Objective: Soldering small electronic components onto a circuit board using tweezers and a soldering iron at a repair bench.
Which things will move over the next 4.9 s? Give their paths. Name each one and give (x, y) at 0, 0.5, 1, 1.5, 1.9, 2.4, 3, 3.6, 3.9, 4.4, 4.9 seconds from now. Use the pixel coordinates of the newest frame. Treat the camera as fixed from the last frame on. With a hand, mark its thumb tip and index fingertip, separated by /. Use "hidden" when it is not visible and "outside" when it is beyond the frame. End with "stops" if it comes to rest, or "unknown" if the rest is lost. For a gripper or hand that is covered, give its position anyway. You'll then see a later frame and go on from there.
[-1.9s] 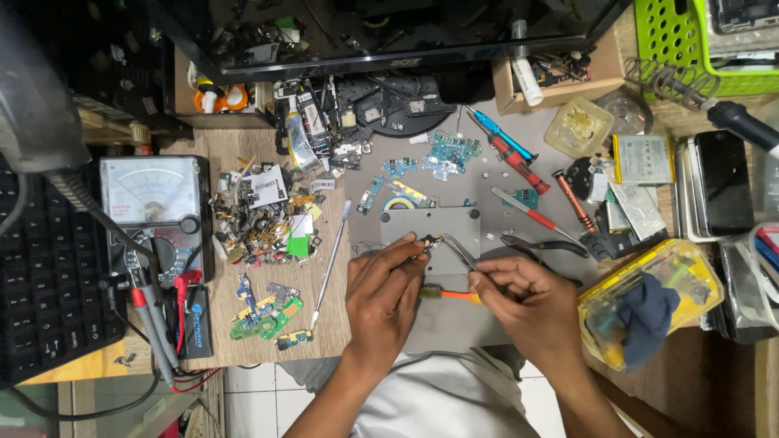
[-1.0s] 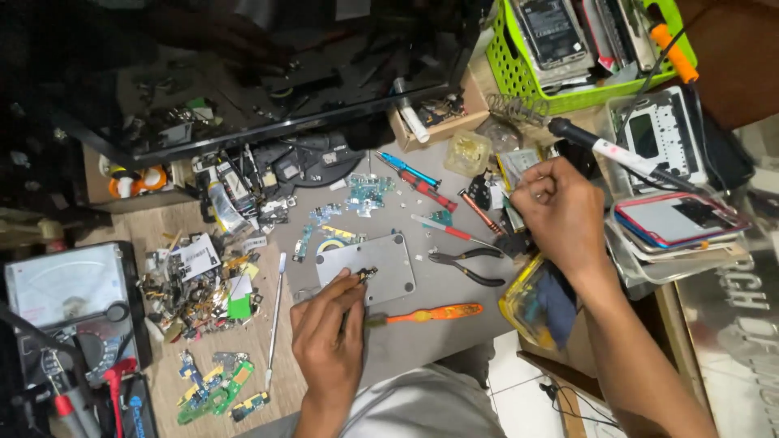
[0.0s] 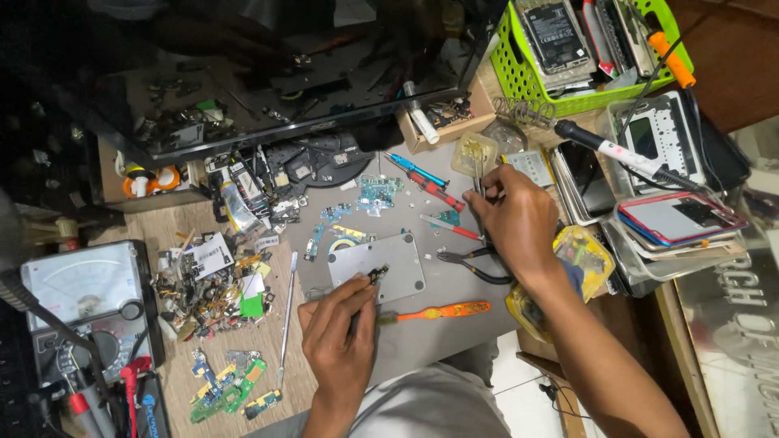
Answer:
metal tweezers: (478, 180) (476, 180) (478, 186) (476, 194) (481, 199) (484, 199) (470, 193) stops
white-handled soldering iron: (602, 146) (602, 146) (602, 146) (602, 146) (602, 146) (602, 146) (602, 146) (542, 227) (511, 269) (501, 245) (488, 238)
right hand: (469, 197)/(491, 189) (479, 207)/(492, 201) (486, 218)/(493, 217) (459, 194)/(505, 159) (467, 184)/(494, 157) (473, 187)/(491, 146) (536, 165)/(545, 170) (682, 251)/(671, 231) (488, 272)/(481, 258) (479, 245)/(471, 241) (465, 240)/(460, 238)

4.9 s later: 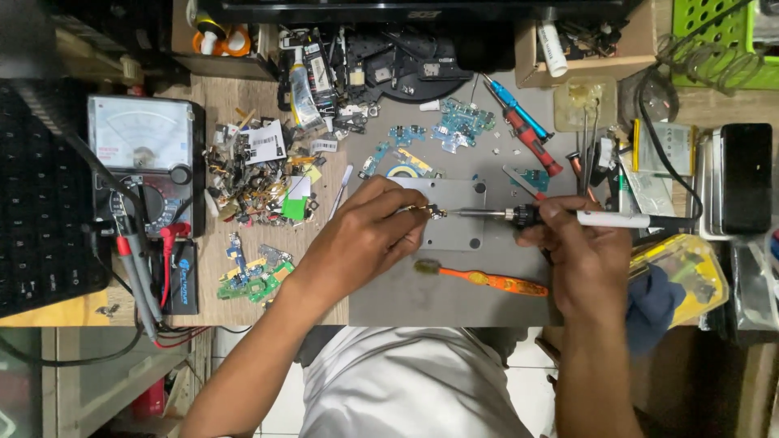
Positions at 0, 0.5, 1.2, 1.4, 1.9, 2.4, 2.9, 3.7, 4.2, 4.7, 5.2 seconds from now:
left hand: (423, 224)/(425, 224) (422, 224)/(423, 226) (426, 222)/(422, 226) (425, 221)/(421, 229) (426, 222)/(420, 228) (428, 221)/(417, 231) (430, 224)/(415, 233) stops

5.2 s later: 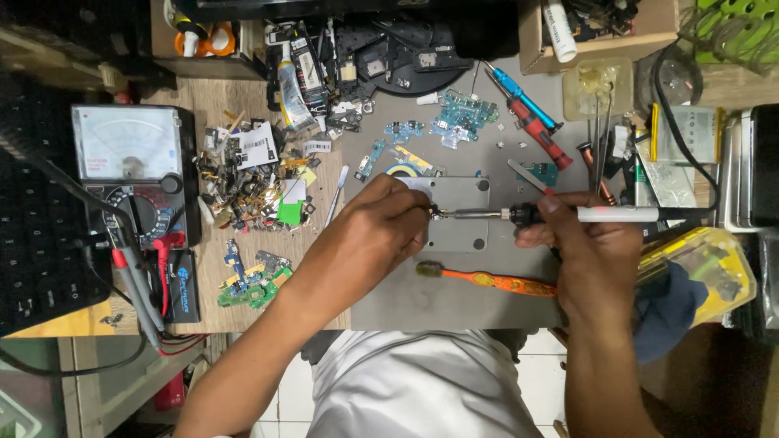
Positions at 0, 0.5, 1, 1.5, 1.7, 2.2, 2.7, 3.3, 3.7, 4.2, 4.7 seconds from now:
white-handled soldering iron: (579, 214) (576, 214) (576, 214) (575, 214) (575, 214) (584, 215) (578, 209) (574, 207) (581, 203) (573, 197) (574, 194)
left hand: (425, 228)/(410, 244) (424, 228)/(409, 243) (421, 229)/(411, 240) (421, 232)/(410, 243) (424, 230)/(411, 242) (421, 232)/(413, 240) (427, 230)/(409, 239) (420, 226)/(409, 239) (417, 224)/(405, 242) (402, 229)/(404, 246) (400, 233)/(404, 243)

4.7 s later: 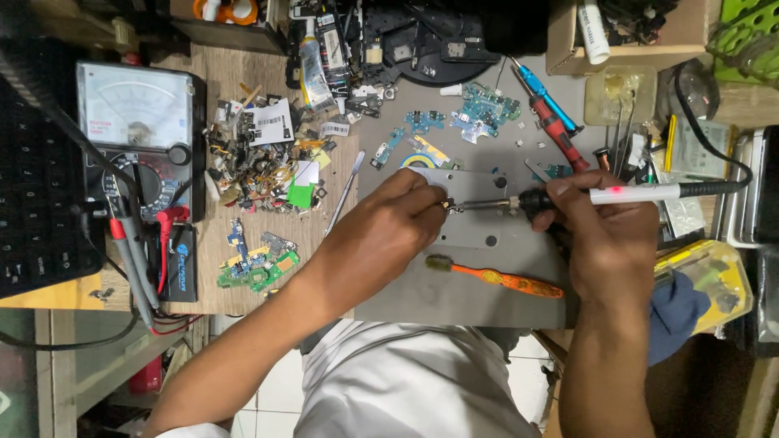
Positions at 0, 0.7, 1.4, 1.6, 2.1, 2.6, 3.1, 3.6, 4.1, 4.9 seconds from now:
white-handled soldering iron: (592, 196) (592, 186) (589, 186) (588, 185) (587, 184) (634, 224) (583, 268) (579, 305) (564, 297) (549, 308)
left hand: (415, 222)/(418, 233) (413, 221)/(418, 232) (414, 222)/(420, 231) (427, 223)/(422, 231) (426, 222)/(425, 228) (430, 219)/(425, 226) (436, 223)/(428, 226) (445, 217)/(444, 210) (453, 218)/(450, 202) (453, 217)/(449, 203)
right hand: (558, 186)/(554, 189) (561, 179)/(555, 186) (556, 177)/(555, 181) (556, 176)/(554, 182) (553, 175)/(552, 181) (605, 207)/(606, 203) (552, 253)/(562, 248) (549, 274)/(554, 268) (538, 270)/(539, 268) (521, 285)/(526, 278)

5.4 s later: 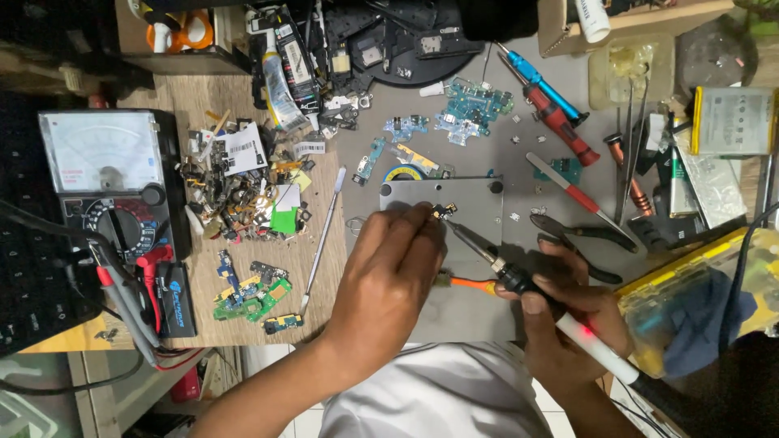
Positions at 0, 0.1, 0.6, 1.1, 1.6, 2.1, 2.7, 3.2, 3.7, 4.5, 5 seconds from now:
white-handled soldering iron: (561, 321) (563, 323) (563, 320) (566, 320) (580, 324) (573, 318) (571, 316) stops
left hand: (441, 239)/(435, 223) (437, 239)/(436, 226) (440, 240)/(439, 224) (440, 238)/(439, 224) (438, 241)/(437, 222) (437, 244)/(437, 225) (431, 243)/(437, 225) (422, 245)/(438, 223) (430, 242)/(435, 227) stops
right hand: (527, 291)/(512, 281) (530, 293)/(515, 285) (528, 295)/(529, 290) (534, 294)/(529, 288) (550, 291)/(547, 286) (545, 289)/(557, 285) (544, 290)/(554, 281) stops

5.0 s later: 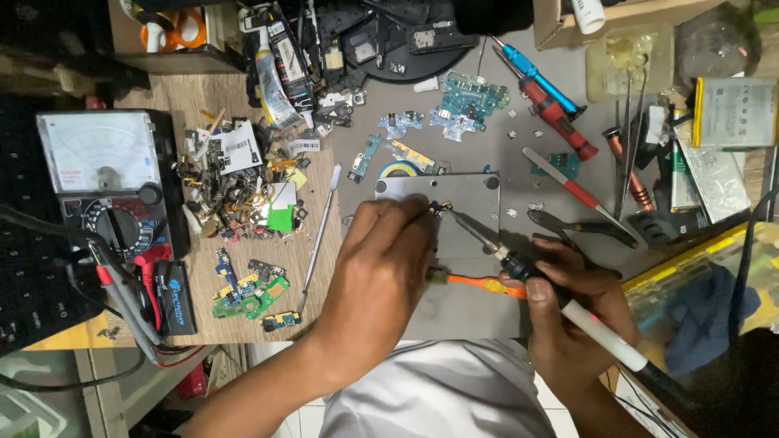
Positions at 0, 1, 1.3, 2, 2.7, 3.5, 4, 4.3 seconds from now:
white-handled soldering iron: (566, 308) (570, 309) (574, 312) (580, 316) (561, 318) (557, 318) stops
left hand: (427, 237)/(434, 223) (428, 235)/(429, 228) (427, 235)/(429, 227) (413, 244)/(427, 243) (415, 238)/(415, 240) (416, 236)/(414, 243) (405, 245)/(412, 252) (409, 241)/(414, 248)
right hand: (536, 281)/(548, 276) (540, 284)/(552, 276) (545, 285)/(553, 276) (550, 291)/(555, 279) (528, 293)/(538, 281) stops

